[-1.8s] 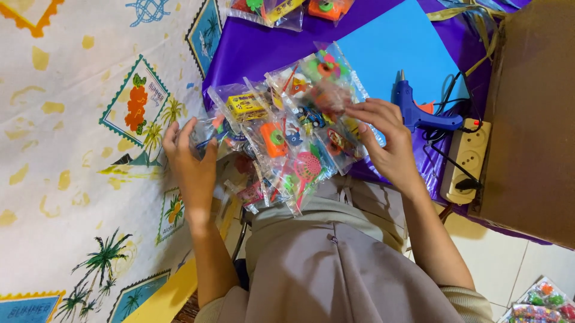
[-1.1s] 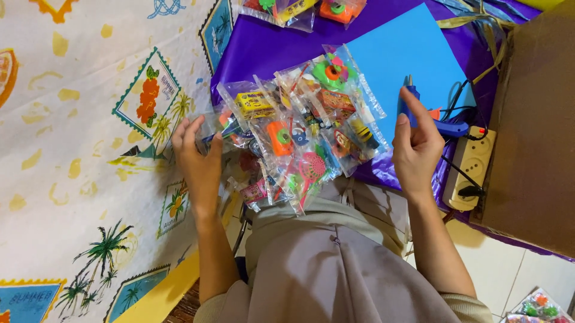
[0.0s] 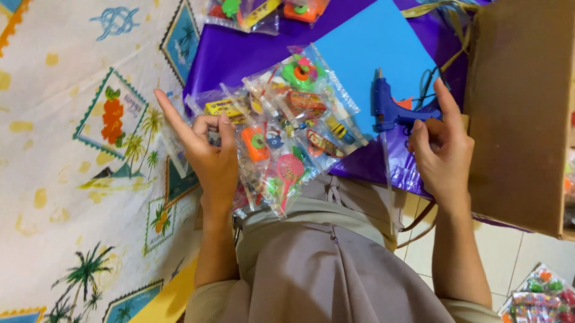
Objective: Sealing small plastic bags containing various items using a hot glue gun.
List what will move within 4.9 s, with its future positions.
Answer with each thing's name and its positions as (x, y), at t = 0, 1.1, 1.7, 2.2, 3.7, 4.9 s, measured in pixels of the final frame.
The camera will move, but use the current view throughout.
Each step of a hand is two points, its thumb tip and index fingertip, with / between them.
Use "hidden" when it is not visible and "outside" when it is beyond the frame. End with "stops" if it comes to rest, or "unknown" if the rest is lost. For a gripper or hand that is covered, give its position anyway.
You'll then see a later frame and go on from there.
left hand: (223, 120)/(158, 95) (542, 203)/outside (548, 216)/(550, 181) (571, 181)/(565, 178) (569, 179)/(543, 177) outside/(543, 176)
right hand: (417, 127)/(438, 83) outside outside outside outside outside

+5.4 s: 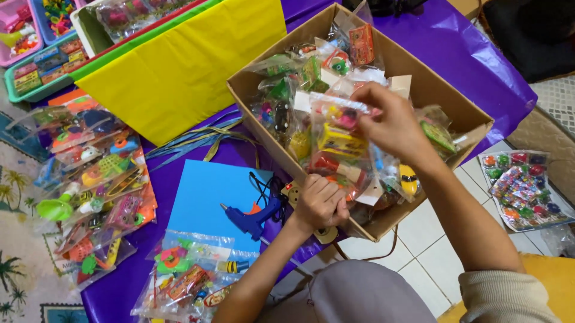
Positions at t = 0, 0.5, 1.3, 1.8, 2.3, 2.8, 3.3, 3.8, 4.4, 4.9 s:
blue hot glue gun: (251, 221) (251, 221) (251, 221) (251, 221) (251, 221) (251, 221) (235, 211) (224, 213) (235, 204) (229, 212)
clear bag with yellow duck toy and white header: (342, 115) (357, 113) (296, 218) outside outside outside outside outside (183, 280) (187, 266)
clear bag with yellow toy box: (341, 143) (341, 147) (346, 118) (349, 102) stops
left hand: (345, 198)/(342, 196) (352, 168)/(343, 136) (277, 195)/(284, 183) (187, 305)/(197, 294) outside outside/(170, 303) outside outside (220, 240)/(213, 228) (219, 232)/(208, 226)
right hand: (360, 121)/(352, 104) (382, 93)/(386, 77) (341, 169)/(348, 148) (246, 273)/(261, 281) outside/(225, 318) (231, 280)/(216, 278) (263, 207)/(233, 197) (249, 210)/(224, 205) (239, 213)/(231, 212) (235, 222)/(230, 218)

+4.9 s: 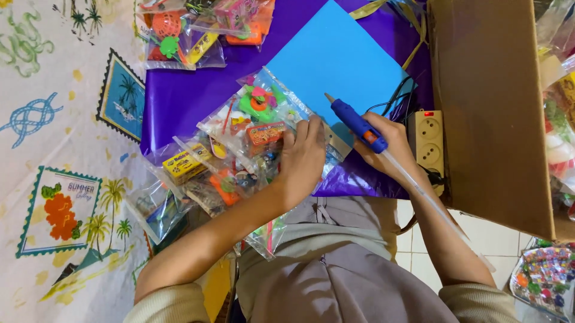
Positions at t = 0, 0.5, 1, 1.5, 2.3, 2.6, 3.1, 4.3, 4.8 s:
blue hot glue gun: (358, 126) (360, 129) (356, 134) (352, 134) (349, 134) (349, 133) (350, 134) (354, 135) (356, 136)
clear bag with yellow duck toy and white header: (325, 151) (324, 149) (323, 152) (320, 156) (314, 160) (314, 159) (316, 160) (317, 158) (319, 156)
left hand: (324, 137)/(318, 124) (334, 148)/(319, 137) (329, 157)/(315, 147) (327, 160)/(314, 152) (328, 169)/(311, 150) (329, 169)/(312, 150) (329, 170)/(313, 149) (328, 169)/(314, 149) (327, 167)/(315, 145)
right hand: (354, 139)/(356, 132) (359, 137)/(363, 140) (353, 144)/(363, 146) (349, 143)/(360, 145) (349, 145)/(362, 145) (350, 144)/(363, 145) (351, 144)/(365, 146) (357, 145)/(368, 151) (359, 146)/(370, 152)

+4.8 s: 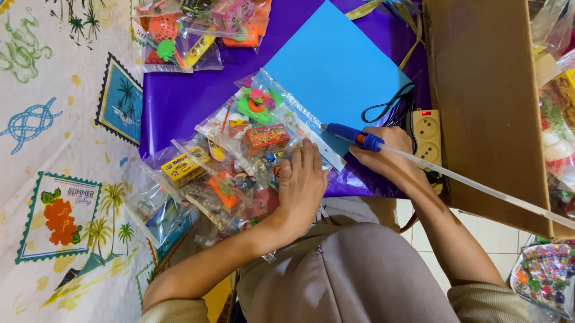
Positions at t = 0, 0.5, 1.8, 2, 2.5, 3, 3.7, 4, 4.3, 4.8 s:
blue hot glue gun: (354, 136) (356, 137) (364, 135) (364, 136) (365, 137) (365, 136) (367, 137) (369, 137) (367, 130) (367, 125)
clear bag with yellow duck toy and white header: (317, 157) (322, 152) (328, 150) (328, 150) (328, 149) (327, 149) (330, 147) (331, 148) (332, 147) (292, 162)
left hand: (326, 168)/(313, 146) (325, 155)/(310, 132) (325, 146)/(316, 131) (324, 146)/(316, 133) (321, 147)/(316, 129) (317, 148)/(312, 131) (319, 146)/(318, 129) (321, 150)/(319, 130) (329, 152)/(321, 131) (342, 161)/(331, 148)
right hand: (357, 147)/(368, 152) (354, 148)/(370, 156) (361, 149)/(372, 149) (361, 149)/(371, 148) (360, 150)/(371, 148) (362, 148)/(372, 149) (362, 146)/(374, 150) (361, 143)/(374, 150) (358, 141)/(370, 145) (355, 143)/(363, 138)

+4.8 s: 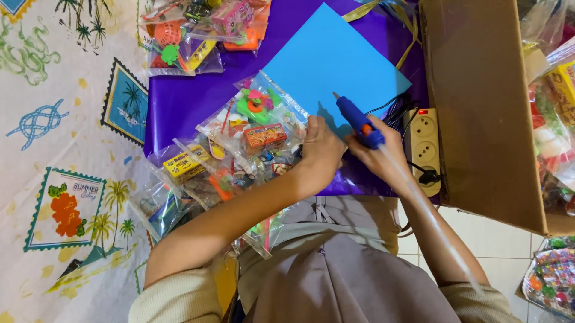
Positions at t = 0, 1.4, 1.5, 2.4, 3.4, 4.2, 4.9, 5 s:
blue hot glue gun: (359, 122) (380, 141) (381, 141) (370, 148) (351, 143) stops
clear bag with yellow duck toy and white header: (289, 161) (286, 158) (286, 158) (294, 140) (302, 129) stops
left hand: (339, 160)/(327, 147) (330, 145)/(319, 145) (332, 150)/(321, 142) (321, 127)/(314, 137) (323, 123)/(312, 121) stops
right hand: (349, 141)/(356, 136) (376, 149)/(376, 153) (376, 149)/(376, 152) (364, 155)/(374, 160) (348, 154)/(359, 155) (348, 152)/(361, 156) (352, 154)/(365, 161) (353, 154)/(366, 162)

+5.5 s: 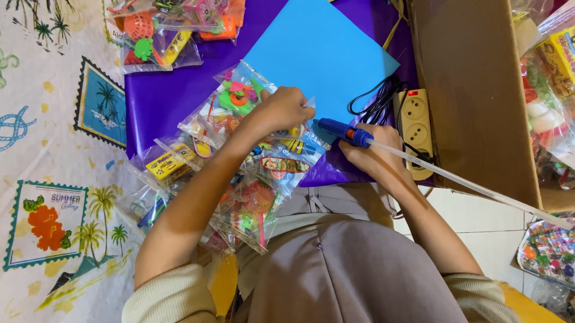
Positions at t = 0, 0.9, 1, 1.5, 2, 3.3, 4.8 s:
blue hot glue gun: (344, 132) (343, 126) (338, 121) (368, 113) (370, 117) (375, 122) (346, 130)
clear bag with yellow duck toy and white header: (292, 118) (290, 138) (289, 137) (275, 149) (264, 151) (261, 149) (285, 133)
left hand: (313, 112)/(302, 111) (313, 122)/(306, 126) (312, 123)/(305, 128) (316, 132)/(310, 130) (319, 141)/(308, 133) (316, 133)/(315, 130) (305, 128)/(306, 122)
right hand: (346, 143)/(359, 151) (335, 137)/(354, 145) (340, 133)/(358, 139) (357, 129)/(381, 133) (363, 133)/(382, 141) (370, 134)/(386, 141) (346, 143)/(361, 143)

